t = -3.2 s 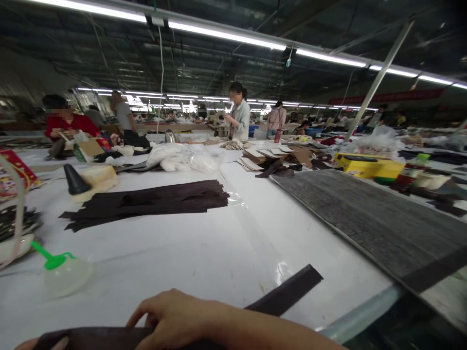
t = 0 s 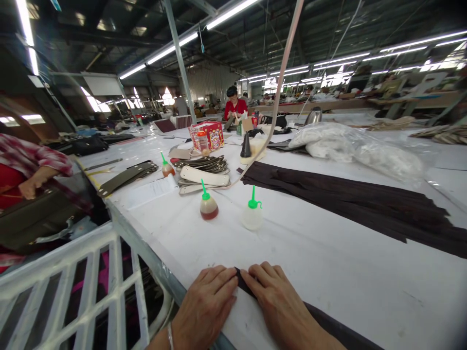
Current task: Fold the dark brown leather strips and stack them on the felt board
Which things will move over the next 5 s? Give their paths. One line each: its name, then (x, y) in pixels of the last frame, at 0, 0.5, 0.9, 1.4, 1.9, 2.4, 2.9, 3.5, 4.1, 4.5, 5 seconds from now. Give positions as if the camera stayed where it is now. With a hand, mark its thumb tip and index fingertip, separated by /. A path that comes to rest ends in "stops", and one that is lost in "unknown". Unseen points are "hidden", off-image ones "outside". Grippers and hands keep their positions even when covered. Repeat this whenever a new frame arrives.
dark brown leather strip: (339, 332) (332, 325) (337, 328) (364, 343) outside outside outside outside outside outside outside
left hand: (232, 295)/(242, 281) (226, 291)/(236, 278) (227, 289)/(240, 281) (231, 287)/(249, 275) (235, 288)/(257, 280) (242, 289)/(262, 287) (251, 291)/(276, 291) (305, 329)/(327, 324) (302, 334)/(342, 325) (297, 331)/(343, 328) outside
right hand: (252, 290)/(240, 280) (254, 287)/(234, 269) (263, 286)/(242, 263) (267, 291)/(261, 295) (282, 300)/(277, 304) (304, 312)/(293, 313) (333, 330)/(325, 339) (350, 342)/outside outside outside outside

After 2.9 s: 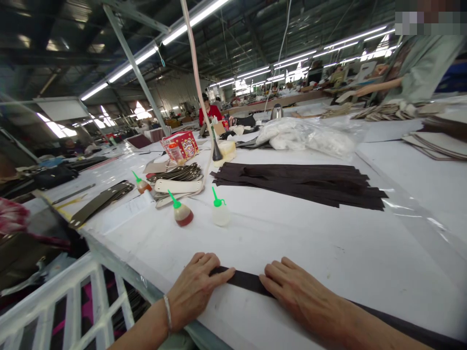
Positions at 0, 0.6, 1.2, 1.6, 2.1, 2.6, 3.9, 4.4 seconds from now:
dark brown leather strip: (347, 307) (369, 315) (372, 321) (375, 324) (378, 330) (379, 328) (394, 334) (406, 341)
left hand: (215, 277)/(236, 271) (256, 293)/(273, 285) (257, 299)/(284, 283) (253, 297)/(285, 284) (323, 320)/(342, 299) (321, 319)/(350, 304) (355, 325)/(390, 326) (411, 336)/outside
right hand: (278, 288)/(271, 296) (289, 293)/(288, 301) (319, 305)/(314, 311) (354, 317)/(346, 324) (361, 316)/(350, 320) (389, 330)/(395, 345) outside outside

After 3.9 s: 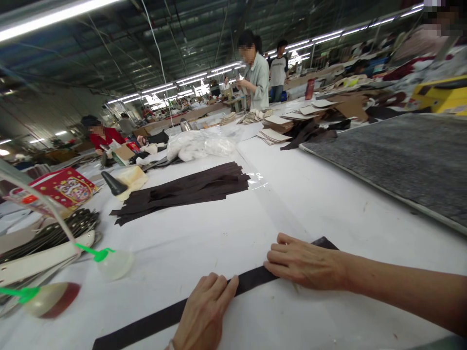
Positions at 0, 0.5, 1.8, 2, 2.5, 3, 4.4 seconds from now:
dark brown leather strip: (237, 284) (240, 285) (244, 285) (245, 284) (254, 282) (257, 281) (232, 288)
left hand: (221, 295)/(239, 277) (242, 279)/(260, 272) (280, 280)/(298, 262) (282, 282)/(297, 260) (282, 279)/(308, 257) (291, 273)/(311, 254) (269, 286)/(268, 264)
right hand: (276, 266)/(277, 273) (287, 264)/(288, 270) (311, 261)/(303, 260) (318, 257)/(310, 258) (333, 253)/(321, 252) (344, 252)/(329, 249) unknown

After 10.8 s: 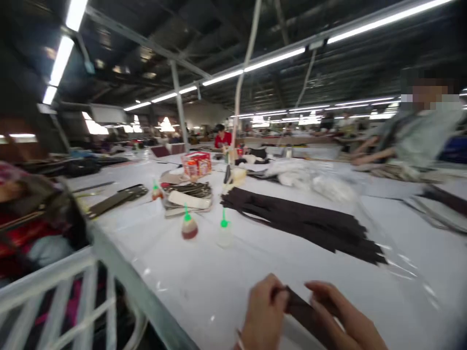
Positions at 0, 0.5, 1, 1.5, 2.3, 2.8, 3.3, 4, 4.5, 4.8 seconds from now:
dark brown leather strip: (321, 331) outside outside outside (281, 326) (278, 322) stops
left hand: (293, 292)/(292, 298) (263, 282)/(258, 292) (223, 272)/(217, 269) (223, 275)/(216, 276) (206, 282)/(215, 277) (203, 294)/(213, 282) (203, 294)/(212, 281) (202, 295)/(212, 281) (200, 292)/(210, 280) (199, 293)/(209, 281)

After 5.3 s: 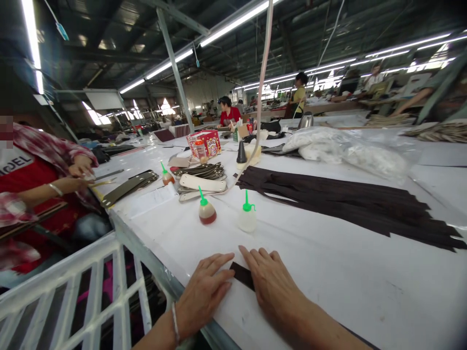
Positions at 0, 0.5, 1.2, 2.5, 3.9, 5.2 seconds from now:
dark brown leather strip: (339, 329) (358, 339) outside outside outside (305, 338)
left hand: (227, 279)/(237, 275) (239, 268)/(248, 274) (238, 275)/(254, 267) (270, 288)/(291, 279) (255, 307)/(263, 292) (246, 310)/(259, 289)
right hand: (258, 274)/(239, 253) (260, 274)/(250, 276) (264, 282)/(256, 285) (305, 306)/(285, 295) (278, 298)/(267, 284) (259, 254)/(257, 264)

